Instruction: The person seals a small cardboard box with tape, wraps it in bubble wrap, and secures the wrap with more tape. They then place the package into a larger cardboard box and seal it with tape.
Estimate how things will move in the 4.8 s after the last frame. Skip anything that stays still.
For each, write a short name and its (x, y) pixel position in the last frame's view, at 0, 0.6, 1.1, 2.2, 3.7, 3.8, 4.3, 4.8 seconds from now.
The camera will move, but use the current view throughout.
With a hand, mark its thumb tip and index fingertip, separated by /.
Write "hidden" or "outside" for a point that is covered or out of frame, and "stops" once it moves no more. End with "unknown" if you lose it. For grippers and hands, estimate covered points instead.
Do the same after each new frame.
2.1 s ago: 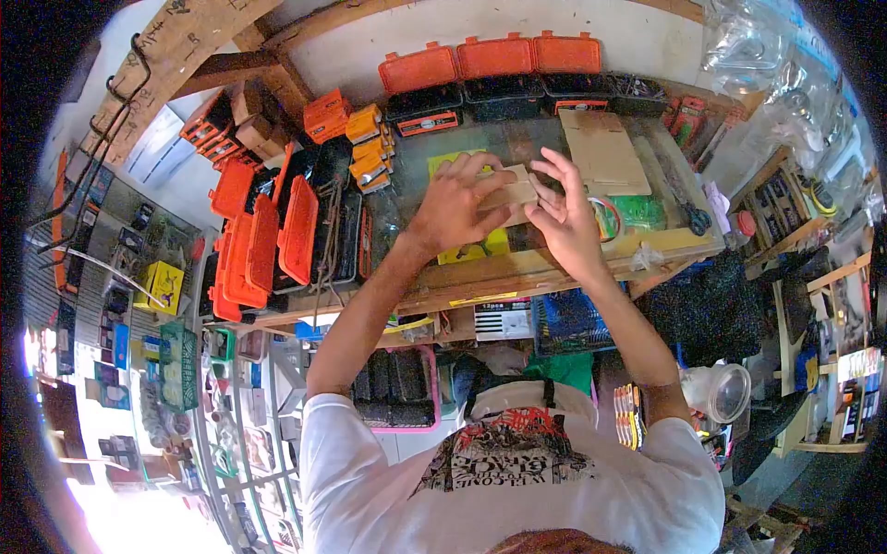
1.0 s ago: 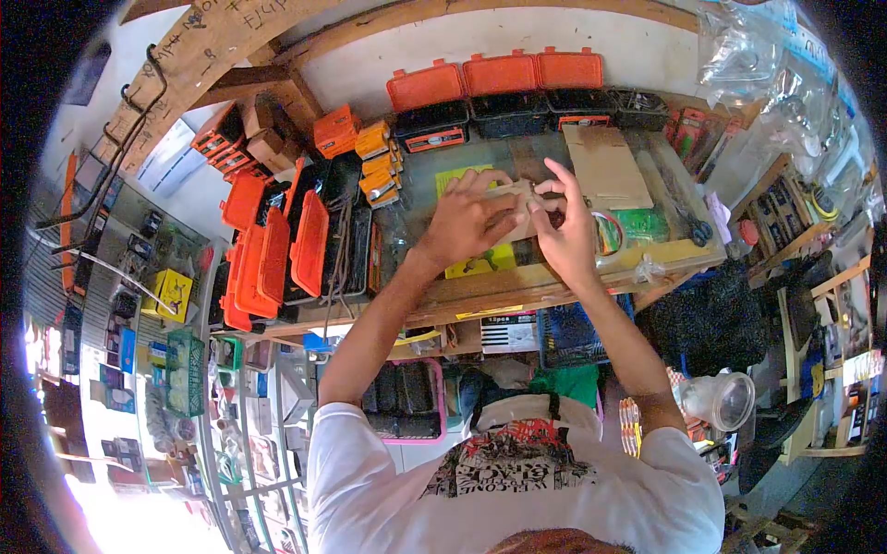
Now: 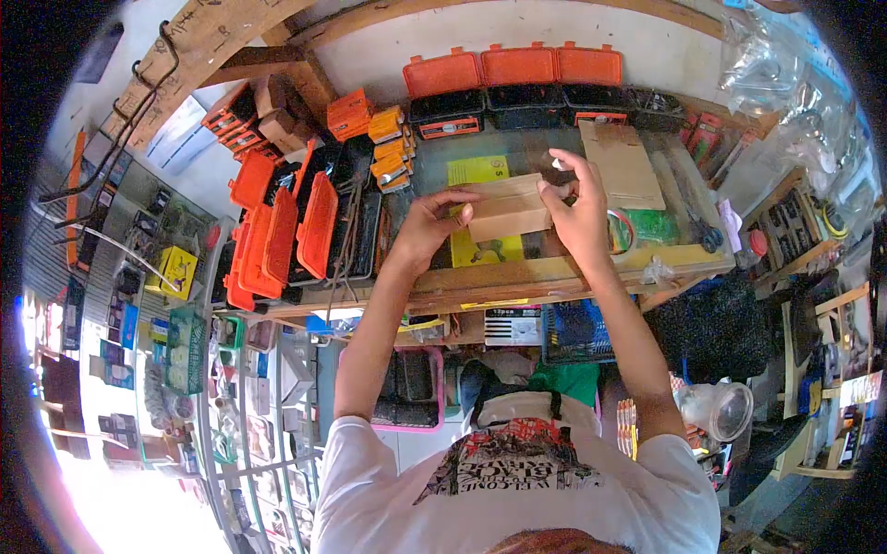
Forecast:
small brown cardboard box: (507, 208) (506, 208) (507, 206) (522, 205) (528, 204) stops
left hand: (475, 214)/(477, 192) (481, 228)/(479, 209) (482, 225)/(481, 218) (521, 217)/(521, 196) (535, 210)/(542, 174) (535, 211)/(541, 178) (532, 211)/(536, 189) (529, 210)/(535, 188)
right hand: (547, 185)/(555, 152) (549, 187)/(553, 153) (547, 189)/(551, 156) (569, 190)/(570, 166) (576, 170)/(563, 167) (576, 171)/(562, 168) (550, 186)/(564, 170) (560, 198)/(556, 184)

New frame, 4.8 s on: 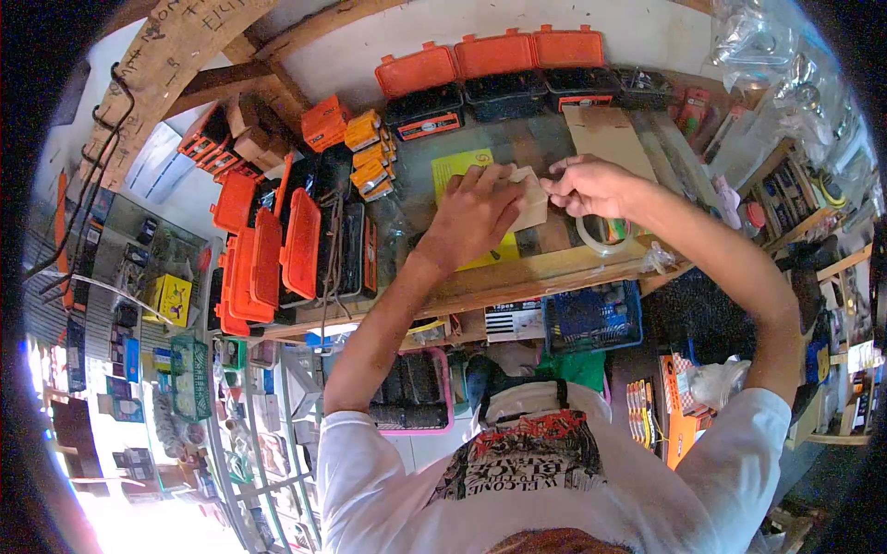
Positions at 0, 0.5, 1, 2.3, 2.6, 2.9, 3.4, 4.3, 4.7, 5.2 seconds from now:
small brown cardboard box: (520, 199) (520, 200) (519, 199) (518, 200) (519, 200) (512, 208) (513, 201) (497, 202) stops
roll of clear tape: (604, 226) (604, 226) (604, 226) (604, 226) (604, 226) (604, 226) (604, 226) (637, 236) (612, 277) (581, 331)
left hand: (518, 207)/(522, 183) (520, 210)/(526, 187) (519, 209)/(528, 185) (525, 210)/(522, 178) (522, 209)/(521, 172) (524, 209)/(527, 174) (520, 212)/(533, 177) (643, 283)/(636, 265) (610, 290)/(606, 244) (585, 324)/(584, 315)
right hand: (550, 191)/(545, 175) (550, 185)/(539, 174) (552, 190)/(549, 175) (533, 174)/(532, 149) (529, 177)/(524, 149) (531, 171)/(529, 148) (686, 174)/(680, 170) (652, 251)/(639, 255) (613, 310)/(621, 310) (579, 360)/(587, 350)

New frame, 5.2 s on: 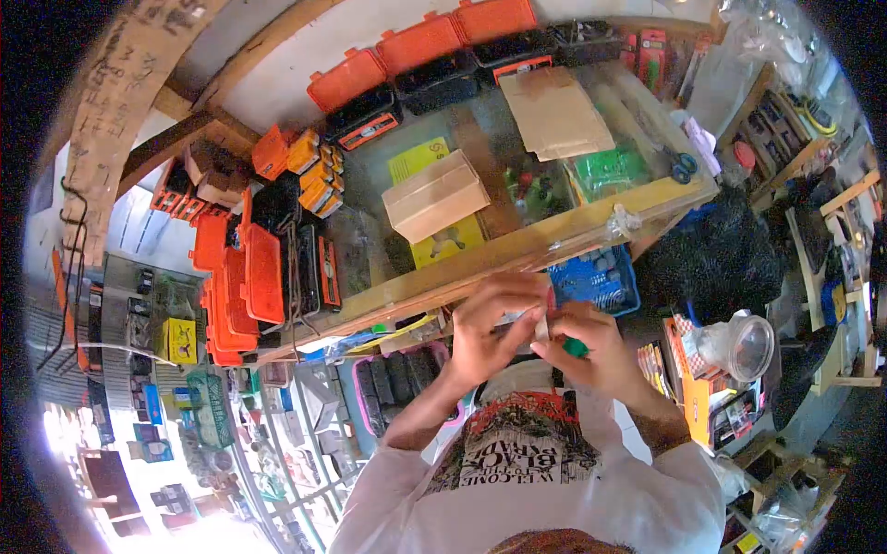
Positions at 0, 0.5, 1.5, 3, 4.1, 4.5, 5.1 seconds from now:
roll of clear tape: (545, 316) (513, 421) (503, 436) (513, 420) (481, 388) (377, 266) (361, 270)
black-handled scissors: (674, 159) (674, 159) (666, 154) (563, 422) (634, 143) (653, 156) (653, 156)
left hand: (539, 312)/(535, 302) (505, 401)/(500, 389) (494, 406)/(491, 397) (506, 387)/(496, 378) (494, 431)/(416, 317) (404, 281)/(363, 210) (434, 210)/(422, 175)
right hand: (537, 351)/(545, 339) (574, 411)/(564, 398) (692, 167)/(681, 135) (589, 437)/(570, 417) (643, 140)/(650, 135) (542, 164)/(534, 159) (486, 163)/(476, 153)

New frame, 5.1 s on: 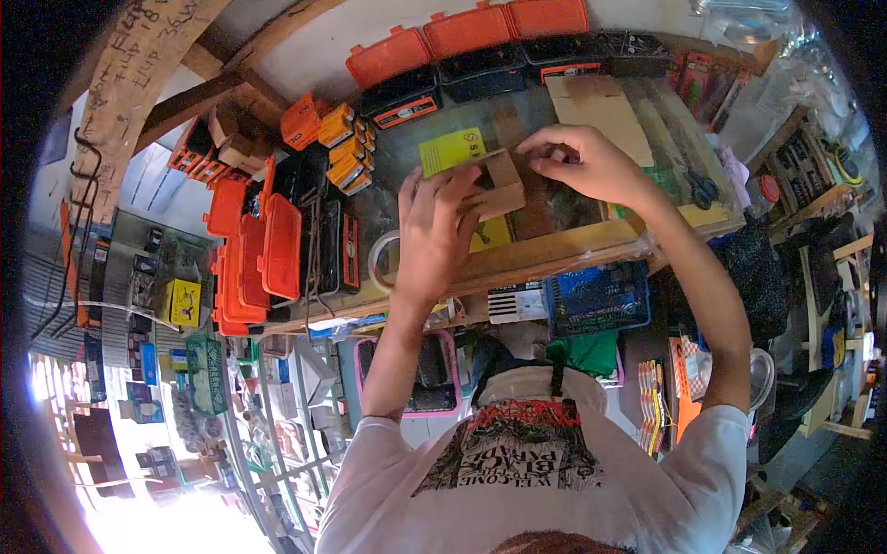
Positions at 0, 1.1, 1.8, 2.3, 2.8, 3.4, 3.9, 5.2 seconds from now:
small brown cardboard box: (485, 188) (483, 185) (490, 185) (497, 190) (508, 193) stops
left hand: (476, 207)/(472, 170) (474, 212)/(477, 179) (473, 189)/(448, 143) (489, 184)/(501, 138) (509, 174)/(497, 127) (512, 170)/(479, 119) (513, 176)/(496, 125) (515, 178)/(491, 126)
right hand: (535, 167)/(525, 154) (510, 165)/(506, 154) (534, 157)/(535, 151) (545, 173)/(549, 165) (553, 175)/(554, 170) (548, 171)/(547, 164) (548, 194)/(555, 178) (583, 176)/(550, 169)

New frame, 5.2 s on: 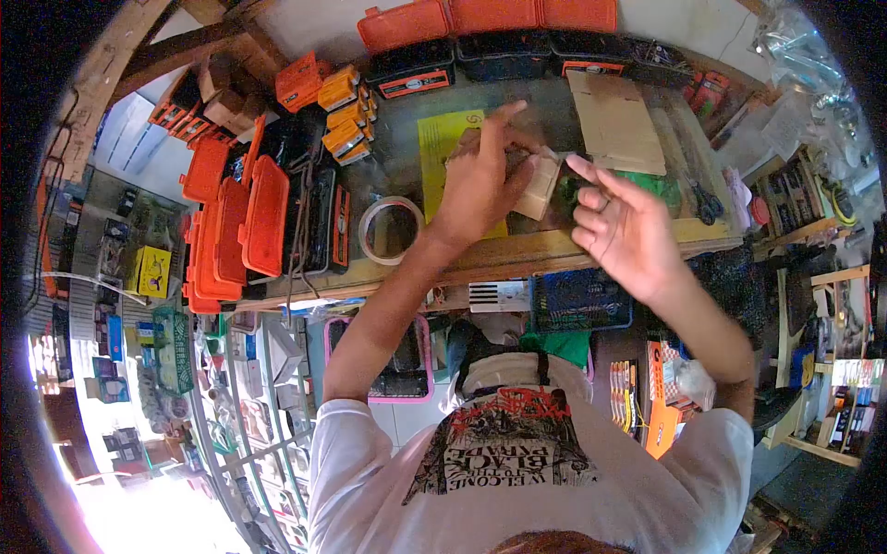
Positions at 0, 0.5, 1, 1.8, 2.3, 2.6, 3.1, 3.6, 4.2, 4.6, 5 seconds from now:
left hand: (531, 164)/(516, 107) (531, 161)/(516, 105) (537, 156)/(524, 108) (544, 165)/(521, 104) (545, 166)/(522, 103) (546, 164)/(521, 99) (546, 163)/(522, 99) (539, 162)/(525, 101) (534, 158)/(516, 98) (532, 150)/(516, 97) (521, 142)/(509, 96)
right hand: (606, 171)/(570, 160) (594, 213)/(556, 183) (601, 216)/(560, 187) (595, 214)/(556, 190) (581, 214)/(586, 183) (571, 199)/(561, 178) (571, 198)/(567, 188) (554, 245)/(550, 202) (565, 204)/(549, 178) (574, 210)/(554, 177) (580, 210)/(560, 169)

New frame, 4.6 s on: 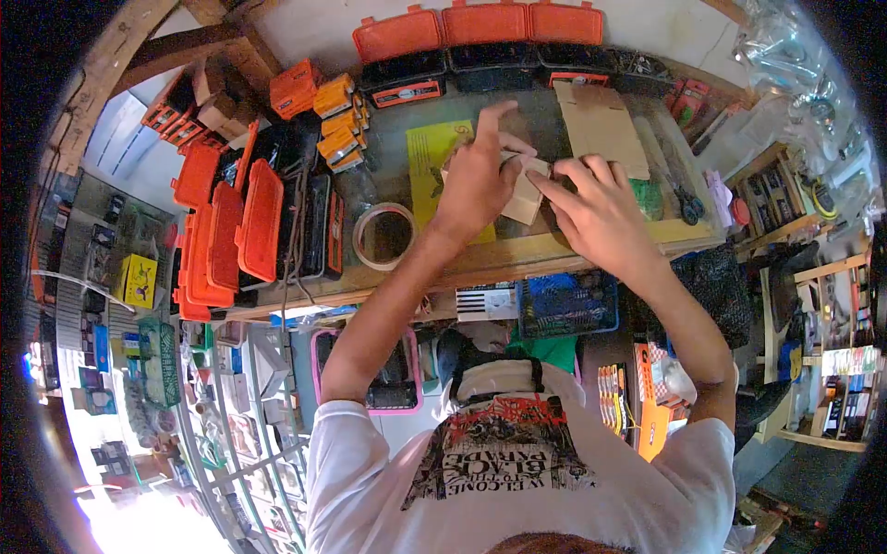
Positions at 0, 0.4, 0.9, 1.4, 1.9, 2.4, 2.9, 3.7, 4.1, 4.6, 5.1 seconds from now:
small brown cardboard box: (513, 184) (510, 182) (496, 177) stops
left hand: (522, 157)/(509, 105) (513, 148)/(503, 104) (437, 156)/(429, 133) (434, 145)/(437, 140) (446, 145)/(450, 140) (452, 144)/(453, 142) (454, 149)/(449, 137) (458, 136)/(461, 134) (457, 135)/(462, 137) (453, 129)/(460, 129) (456, 135)/(459, 147)
right hand: (564, 213)/(545, 181) (570, 212)/(551, 172) (596, 195)/(589, 160) (547, 167)/(546, 151) (539, 170)/(539, 158) stops

